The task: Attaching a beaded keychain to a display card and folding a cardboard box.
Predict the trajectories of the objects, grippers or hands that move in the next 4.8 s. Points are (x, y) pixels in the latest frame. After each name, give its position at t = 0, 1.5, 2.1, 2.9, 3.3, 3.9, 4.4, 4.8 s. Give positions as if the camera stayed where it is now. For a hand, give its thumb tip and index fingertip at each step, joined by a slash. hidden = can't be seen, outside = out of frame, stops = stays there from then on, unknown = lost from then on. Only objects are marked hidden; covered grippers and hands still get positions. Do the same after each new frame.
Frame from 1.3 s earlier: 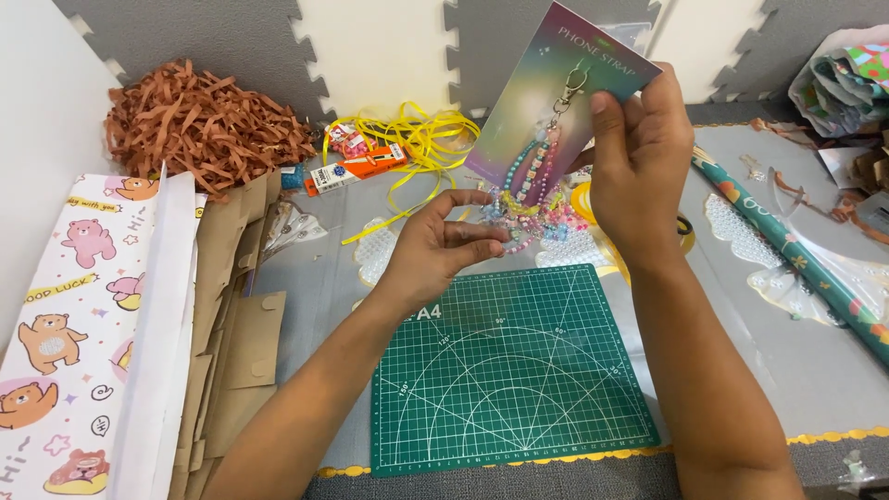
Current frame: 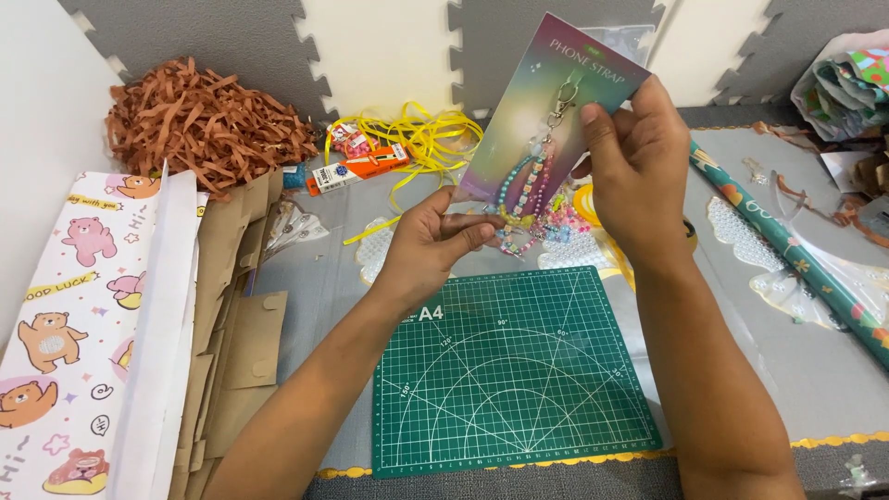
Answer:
beaded phone strap on display card in clear sleeve: (549, 125) (496, 207) (487, 228) (473, 254) (470, 249) (464, 233) (469, 239) (476, 255)
left hand: (492, 232)/(490, 195) (482, 215)/(489, 202) (442, 183)/(471, 193) (432, 182)/(470, 178) (428, 178)/(466, 171) (412, 162)/(453, 146) (454, 194)/(451, 163) (440, 193)/(445, 181)
right hand: (590, 105)/(590, 74) (529, 148)/(519, 131) (513, 169)/(505, 157) (505, 192)/(496, 194) (503, 193)/(490, 189) (506, 191)/(526, 130) (486, 192)/(481, 158) (496, 189)/(497, 178)

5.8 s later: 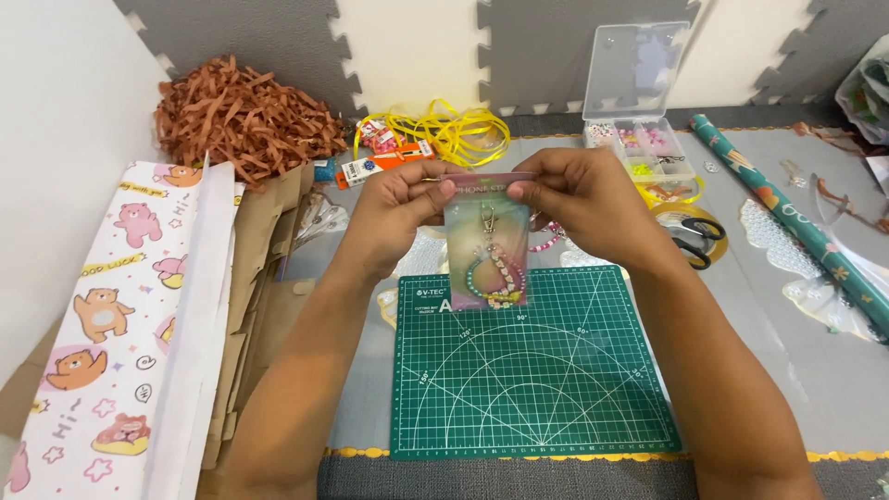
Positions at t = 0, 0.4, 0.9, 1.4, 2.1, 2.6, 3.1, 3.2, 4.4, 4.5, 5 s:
beaded phone strap on display card in clear sleeve: (488, 242) (472, 237) (383, 208) (372, 202) (351, 223) stops
flat brown cardboard box blank: hidden hidden hidden hidden (244, 269) (240, 298) (214, 306) (198, 306) (508, 353) (510, 356) (511, 341)
bear-print wrapping paper: (135, 319) (135, 319) (135, 319) (135, 319) (65, 378) (77, 365) (66, 359) (48, 357) (124, 338) stops
left hand: (456, 184)/(464, 171) (460, 203)/(461, 210) (357, 193)/(356, 177) (356, 182)/(354, 172) (224, 348)/(172, 288) (207, 375)/(169, 318) (151, 419)/(141, 337) (132, 419)/(121, 331) (384, 460)/(391, 411) (407, 477)/(444, 452) (436, 470)/(437, 471)
right hand: (512, 193)/(507, 188) (502, 191)/(498, 184) (436, 286)/(430, 248) (437, 287)/(431, 255) (399, 306)/(395, 294) (278, 267)/(259, 263) (257, 240)/(248, 244) (236, 213)/(233, 229) (603, 300)/(590, 282) (611, 335)/(603, 284) (599, 492)/(578, 462)

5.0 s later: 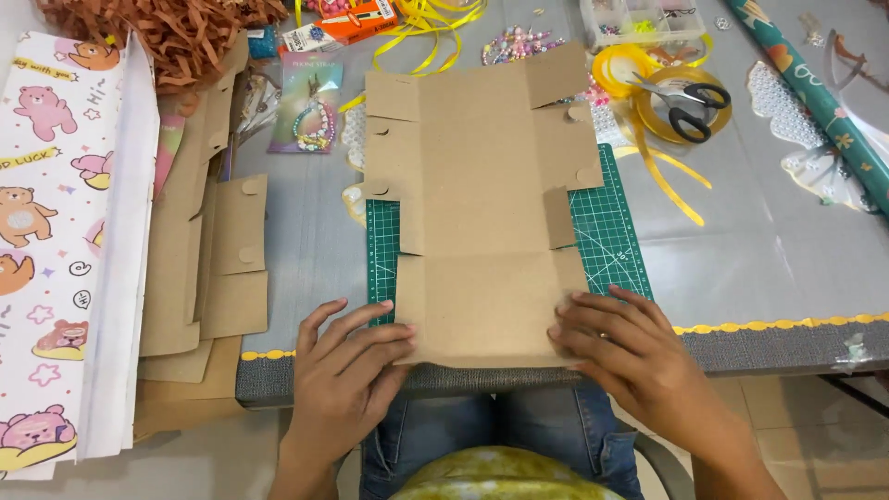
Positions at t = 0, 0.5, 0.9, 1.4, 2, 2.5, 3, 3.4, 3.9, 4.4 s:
flat brown cardboard box blank: (482, 215) (482, 190) (474, 191) (450, 203) (445, 198) (443, 197) (444, 231) (445, 292) (448, 262) (445, 253)
left hand: (409, 352)/(411, 353) (454, 331)/(441, 332) (438, 320)/(420, 290) (481, 376)/(476, 328) (439, 392)/(425, 338) (453, 391)/(417, 309) (400, 370)/(405, 387) (395, 397)/(423, 377) (404, 346)/(356, 305) (487, 379)/(439, 290)
right hand: (573, 362)/(554, 335) (555, 314)/(561, 311) (519, 352)/(503, 325) (481, 381)/(473, 332) (551, 353)/(532, 323) (529, 357)/(518, 304) (556, 375)/(556, 297) (583, 378)/(566, 365) (531, 278)/(550, 197) (458, 428)/(437, 311)

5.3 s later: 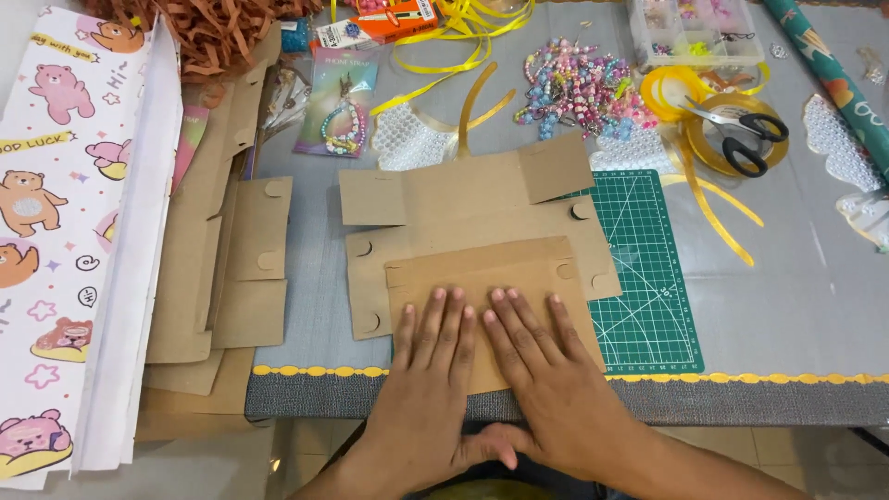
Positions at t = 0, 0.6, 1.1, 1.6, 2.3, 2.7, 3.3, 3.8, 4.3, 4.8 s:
flat brown cardboard box blank: (479, 271) (480, 273) (494, 314) (495, 331) (494, 265) (493, 265) (497, 261) (496, 262) (506, 359) (502, 354)
left hand: (523, 461)/(477, 308) (438, 436)/(395, 314) (438, 458)/(410, 362) (400, 412)/(455, 405) (447, 331)/(444, 298) (498, 411)/(473, 304) (486, 383)/(473, 303) (488, 385)/(475, 305) (338, 435)/(351, 402) (390, 303)/(330, 229)
right hand: (470, 442)/(485, 315) (519, 341)/(547, 241) (626, 465)/(603, 427) outside/(573, 390) (571, 299)/(603, 243) (515, 426)/(494, 303) (528, 203)/(560, 170) (545, 214)/(567, 142) outside (590, 237)/(628, 242)

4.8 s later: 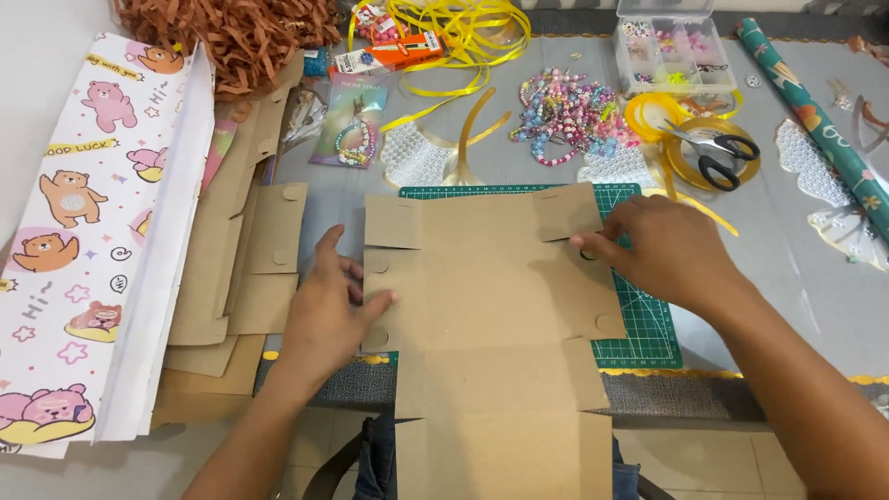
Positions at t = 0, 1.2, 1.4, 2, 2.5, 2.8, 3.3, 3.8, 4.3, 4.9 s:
flat brown cardboard box blank: (493, 347) (498, 247) (499, 259) (515, 276) (508, 277) (508, 277) (518, 320) (518, 317) (529, 299) (531, 311)
pile of colorful beaded straps: (569, 114) (569, 114) (569, 114) (569, 114) (569, 114) (569, 114) (563, 98) (582, 97) stops
left hand: (391, 297)/(338, 229) (394, 134)/(333, 64) (382, 158)/(330, 90) (414, 192)/(419, 174) (467, 217)/(460, 166) (463, 222)/(435, 173) (488, 260)/(488, 222) (474, 261)/(459, 221) (494, 259)/(454, 207) (485, 271)/(460, 212)
right hand: (576, 240)/(612, 246) (569, 107)/(560, 74) (565, 128)/(559, 93) (568, 153)/(543, 143) (469, 210)/(485, 146) (474, 212)/(495, 147) (559, 155)/(530, 138) (578, 153)/(559, 136) (457, 225)/(447, 192) (461, 209)/(474, 160)

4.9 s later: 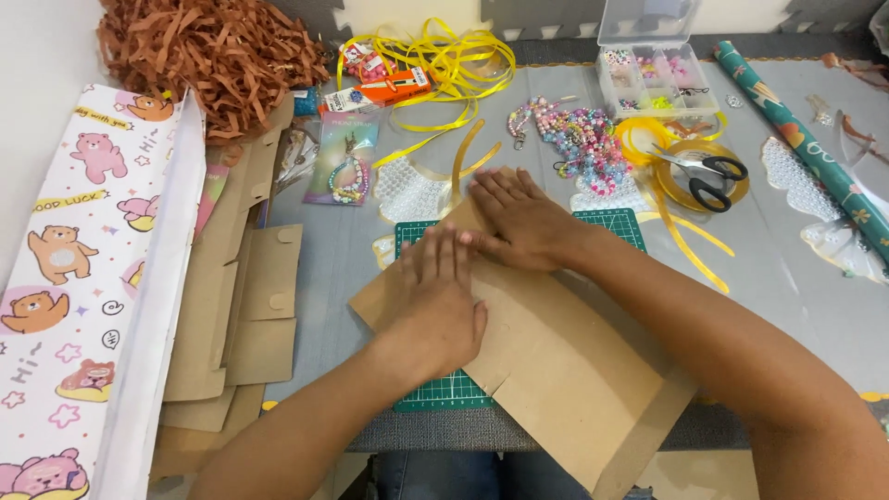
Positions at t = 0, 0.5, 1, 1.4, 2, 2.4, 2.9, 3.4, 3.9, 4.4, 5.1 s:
flat brown cardboard box blank: (535, 340) (529, 330) (535, 331) (538, 329) (532, 334) (539, 303) (491, 328) (459, 289) (493, 322) (487, 331) (492, 325)
left hand: (487, 301)/(458, 242) (477, 377)/(429, 289) (446, 279)/(441, 235) (422, 320)/(375, 249) (401, 380)/(374, 229) (388, 314)/(379, 304) (407, 411)/(429, 400) (391, 272)/(379, 224) (417, 287)/(403, 243) (474, 326)/(441, 259) (455, 427)/(451, 293)
right hand: (459, 240)/(469, 188) (462, 246)/(453, 194) (483, 226)/(476, 192) (496, 211)/(494, 164) (543, 170)/(526, 169) (630, 140)/(592, 149) (649, 325)/(604, 326) (574, 282)/(529, 267) (597, 397)/(575, 315) (458, 324)/(451, 243) (491, 289)/(474, 229)

